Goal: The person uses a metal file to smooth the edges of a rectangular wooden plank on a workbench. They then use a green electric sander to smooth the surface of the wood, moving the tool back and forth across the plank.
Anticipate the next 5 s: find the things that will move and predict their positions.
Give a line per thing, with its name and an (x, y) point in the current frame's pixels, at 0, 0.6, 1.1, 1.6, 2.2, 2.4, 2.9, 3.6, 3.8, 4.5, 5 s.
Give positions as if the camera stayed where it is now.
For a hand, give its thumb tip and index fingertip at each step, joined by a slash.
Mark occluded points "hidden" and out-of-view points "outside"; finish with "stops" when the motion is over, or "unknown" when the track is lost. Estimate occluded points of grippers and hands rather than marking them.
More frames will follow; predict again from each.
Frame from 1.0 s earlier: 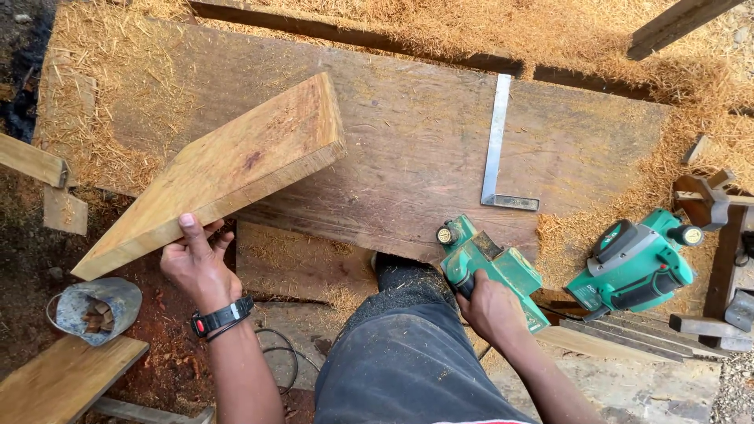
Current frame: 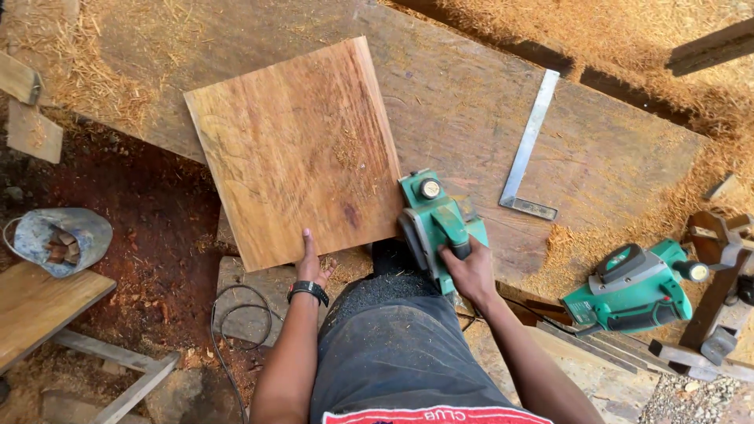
square wooden plank: (297, 151) (299, 161) (303, 167) (304, 163) (286, 152) (265, 140) (243, 124) (253, 128) (278, 147) (294, 159) (302, 166)
green electric planer: (439, 230) (404, 149) (383, 83) (367, 23) (494, 252) (495, 267) (495, 263) (497, 262) (499, 258) (426, 205) (401, 138)
left hand: (306, 226)/(313, 243) (310, 232)/(319, 253) (311, 232)/(320, 253) (308, 234)/(326, 256) (284, 247)/(288, 249) (250, 223)/(251, 218) (209, 179)/(202, 190) (211, 193)/(215, 196) (252, 236)/(262, 252) (309, 227)/(310, 241) (315, 235)/(323, 253)
right hand: (441, 249)/(450, 252) (406, 168)/(414, 172) (386, 92)/(393, 98) (372, 32)/(377, 38) (479, 262)/(495, 263) (479, 276)/(493, 276) (467, 278)/(484, 276) (471, 279)/(484, 278) (481, 279)/(494, 280) (427, 226)/(435, 229) (403, 155)/(411, 160)

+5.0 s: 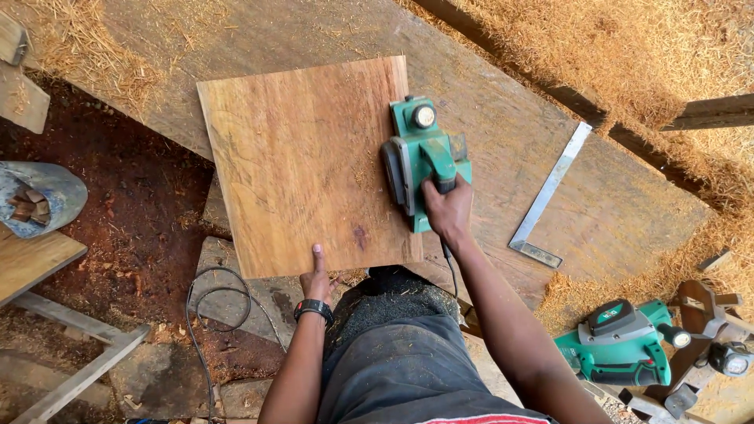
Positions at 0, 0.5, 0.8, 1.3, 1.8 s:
square wooden plank: (313, 167) (317, 173) (319, 170) (304, 168) (267, 143)
green electric planer: (426, 163) (415, 93) (427, 56) (501, 253) (496, 282)
left hand: (320, 243)/(323, 259) (322, 245)/(325, 262) (322, 243)/(323, 257) (305, 272)/(302, 281) (242, 198)/(227, 197)
right hand: (426, 181)/(434, 187) (418, 103)/(422, 108) (428, 67)/(432, 71) (489, 265)/(495, 267) (473, 295)/(484, 291)

